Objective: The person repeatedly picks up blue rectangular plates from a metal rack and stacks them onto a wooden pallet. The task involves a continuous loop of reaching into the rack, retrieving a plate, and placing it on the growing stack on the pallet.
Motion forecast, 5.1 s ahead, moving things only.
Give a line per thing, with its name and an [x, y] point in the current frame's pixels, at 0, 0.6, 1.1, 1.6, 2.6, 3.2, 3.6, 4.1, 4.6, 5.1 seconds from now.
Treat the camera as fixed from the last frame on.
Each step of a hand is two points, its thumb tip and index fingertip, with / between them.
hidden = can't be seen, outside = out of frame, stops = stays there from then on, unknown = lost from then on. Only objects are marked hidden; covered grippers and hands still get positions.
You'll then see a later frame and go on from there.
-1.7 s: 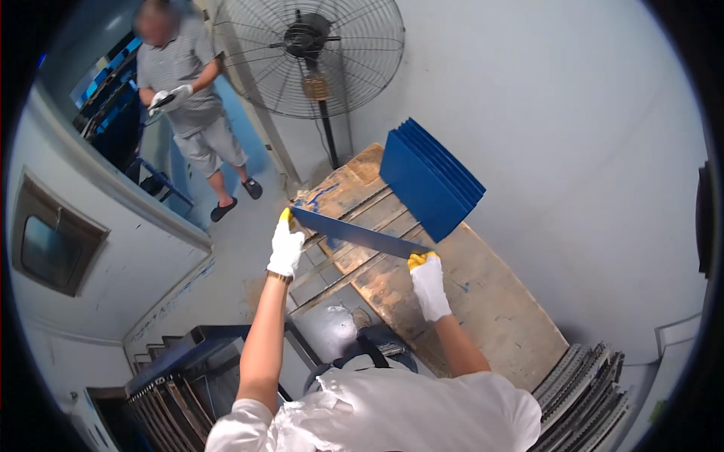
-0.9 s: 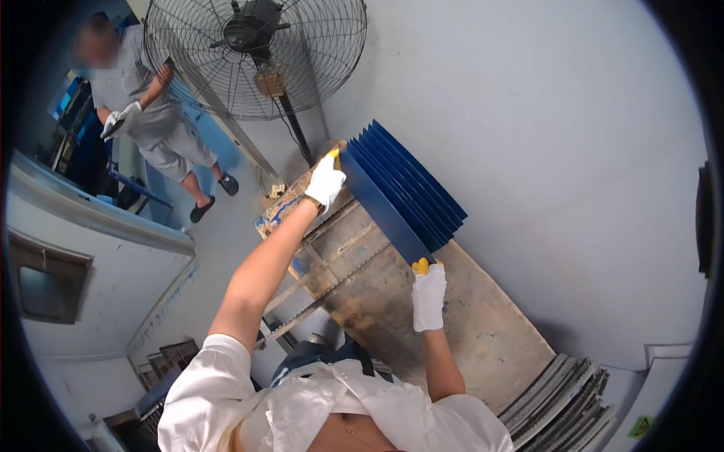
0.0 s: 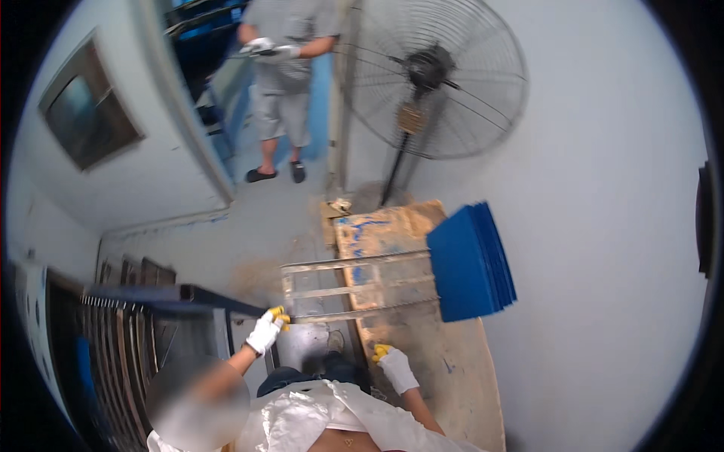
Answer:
blue rectangular plate: [85, 353] [85, 353] [85, 353] [85, 353] [114, 385] [391, 304] [457, 282] [442, 291] stops
left hand: [282, 321]/[283, 311] [229, 438]/[229, 434] [210, 441]/[216, 437] outside [202, 433]/[206, 429] [233, 394]/[237, 391] [268, 395]/[272, 393] [267, 405]/[271, 402] [219, 448]/[220, 441] outside
right hand: [381, 355]/[380, 351] [184, 380]/[182, 377] [155, 402]/[159, 402] [98, 352]/[100, 355] [150, 393]/[153, 390] [404, 327]/[406, 326] [461, 317]/[461, 318] [394, 367]/[395, 362] [199, 417]/[202, 416] outside

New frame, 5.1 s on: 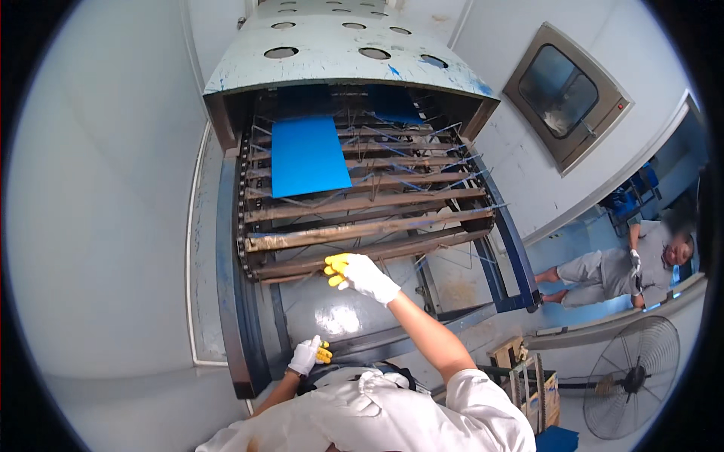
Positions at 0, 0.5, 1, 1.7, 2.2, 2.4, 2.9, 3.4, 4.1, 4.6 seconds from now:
blue rectangular plate: [308, 156] [314, 159] [483, 269] [568, 443] [556, 450] stops
blue rectangular plate: [397, 110] [397, 110] [397, 110] [397, 110] [397, 110] [397, 110] [397, 110] [397, 110] [418, 125] [446, 195]
left hand: [318, 338]/[328, 348] [313, 326]/[319, 328] [325, 329]/[329, 334] [453, 356]/[447, 358] [460, 379]/[454, 381] [457, 379]/[453, 380] [435, 348]/[434, 349] [362, 325]/[363, 321] [370, 315]/[369, 314] [457, 167]/[450, 156]
right hand: [336, 264]/[329, 262] [314, 199]/[318, 185] [492, 314]/[477, 327] outside outside [497, 445]/[493, 445] [478, 350]/[469, 350] [458, 233]/[449, 231] [438, 144]/[434, 144] [459, 254]/[453, 255]

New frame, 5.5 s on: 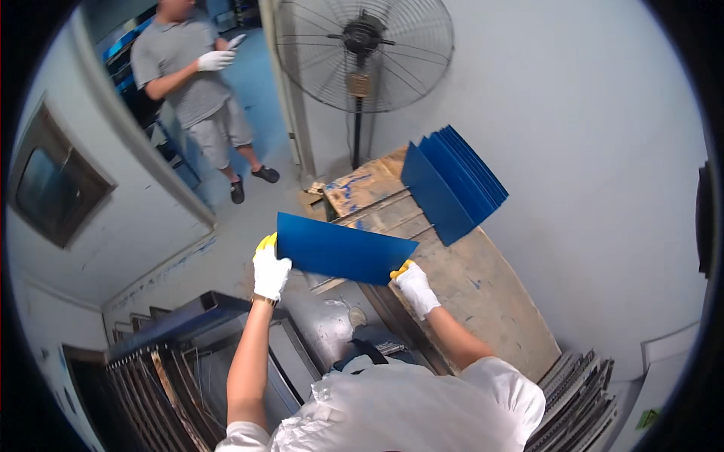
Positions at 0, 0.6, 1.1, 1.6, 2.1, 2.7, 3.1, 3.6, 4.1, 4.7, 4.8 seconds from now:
blue rectangular plate: [343, 251] [424, 197] [434, 199] [434, 199] [434, 199] [434, 199] [434, 199] [434, 199] [434, 199] hidden hidden
blue rectangular plate: outside outside outside outside outside outside outside [242, 389] [394, 219] [418, 196] [427, 195]
left hand: [282, 260]/[273, 234] [385, 175]/[386, 161] [372, 214]/[366, 202] [312, 373]/[302, 365] outside outside outside [198, 398]/[181, 385] [336, 204]/[333, 179] [376, 183]/[376, 171] [387, 185]/[382, 172]
right hand: [398, 276]/[398, 268] [442, 247]/[450, 240] [456, 260]/[452, 260] [331, 285]/[327, 287] outside outside outside [322, 375]/[322, 374] [417, 279]/[421, 268] [431, 262]/[433, 260] [441, 263]/[442, 260]

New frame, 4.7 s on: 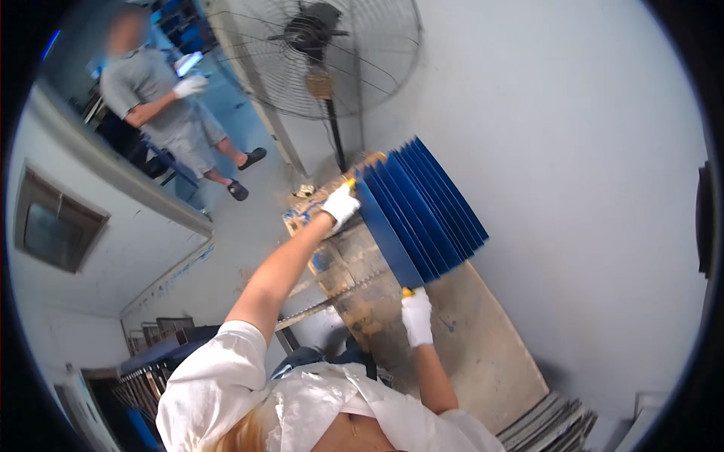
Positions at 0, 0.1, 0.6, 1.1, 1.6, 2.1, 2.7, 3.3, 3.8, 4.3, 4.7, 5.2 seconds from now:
blue rectangular plate: [386, 234] [393, 235] [377, 255] [377, 255] [377, 255] [377, 255] [377, 255] hidden hidden hidden hidden hidden
blue rectangular plate: [141, 428] [141, 428] [141, 428] [141, 428] [141, 428] [141, 429] [163, 377] [374, 259] [383, 247] [389, 255] stops
left hand: [356, 201]/[357, 186] [365, 206]/[363, 189] [269, 364]/[272, 359] [254, 433]/[256, 428] [261, 445]/[261, 441] outside/[268, 451] [255, 420]/[255, 416] [267, 393]/[268, 388] [289, 406]/[290, 402] [278, 444]/[279, 439] outside outside
right hand: [407, 296]/[411, 292] [417, 298]/[421, 293] [330, 318]/[328, 312] [181, 399]/[179, 395] [153, 412]/[156, 414] [157, 421]/[162, 421] [215, 372]/[218, 373] [413, 284]/[414, 280] [416, 300]/[417, 305] [268, 414]/[271, 408] outside outside

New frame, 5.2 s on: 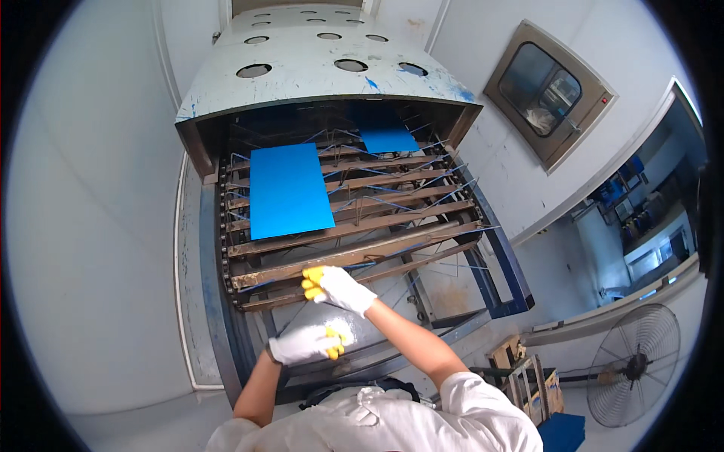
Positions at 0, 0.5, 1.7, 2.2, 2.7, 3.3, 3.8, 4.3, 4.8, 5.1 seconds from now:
blue rectangular plate: [288, 189] [306, 244] [555, 413] [558, 434] stops
blue rectangular plate: [384, 130] [384, 130] [384, 130] [384, 130] [384, 130] [384, 130] [384, 130] [411, 166] [503, 255] [590, 351]
left hand: [335, 342]/[340, 341] [310, 206]/[304, 191] [562, 382]/[571, 376] [558, 410]/[562, 407] [520, 368]/[523, 362] [384, 357]/[380, 350] [351, 347]/[349, 342] [335, 348]/[333, 344] [359, 333]/[359, 329] [411, 329]/[413, 326]
right hand: [313, 275]/[306, 274] [313, 299]/[305, 301] [508, 438]/[511, 439] outside [493, 447]/[492, 448] [483, 311]/[477, 305] [437, 246]/[427, 246] [419, 202]/[420, 200] [500, 294]/[494, 303] [553, 380]/[547, 379]

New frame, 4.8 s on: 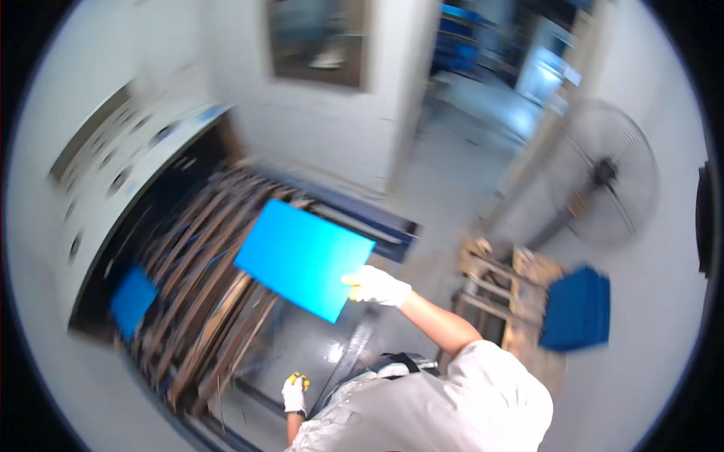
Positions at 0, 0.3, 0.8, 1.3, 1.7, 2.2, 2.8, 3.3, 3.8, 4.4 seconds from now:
blue rectangular plate: [303, 259] [492, 254] [579, 293] [568, 297] [569, 303] stops
blue rectangular plate: [132, 302] [132, 302] [132, 302] [132, 302] [132, 302] [132, 302] [143, 318] [206, 344] [443, 299] [551, 302]
left hand: [300, 378]/[298, 374] [332, 344]/[333, 340] [384, 346]/[384, 341] [389, 362]/[389, 359] [362, 378]/[360, 373] [295, 412]/[293, 409] [194, 397]/[195, 384] [151, 309]/[143, 305] [403, 279]/[399, 252] [543, 260]/[552, 252]
right hand: [349, 279]/[352, 290] [494, 294]/[488, 295] [563, 323]/[561, 321] [538, 347]/[535, 350] [458, 344]/[454, 345] [260, 362]/[262, 363] [161, 344]/[163, 352] [254, 380]/[260, 389] [473, 342]/[479, 344] [537, 347]/[544, 344]

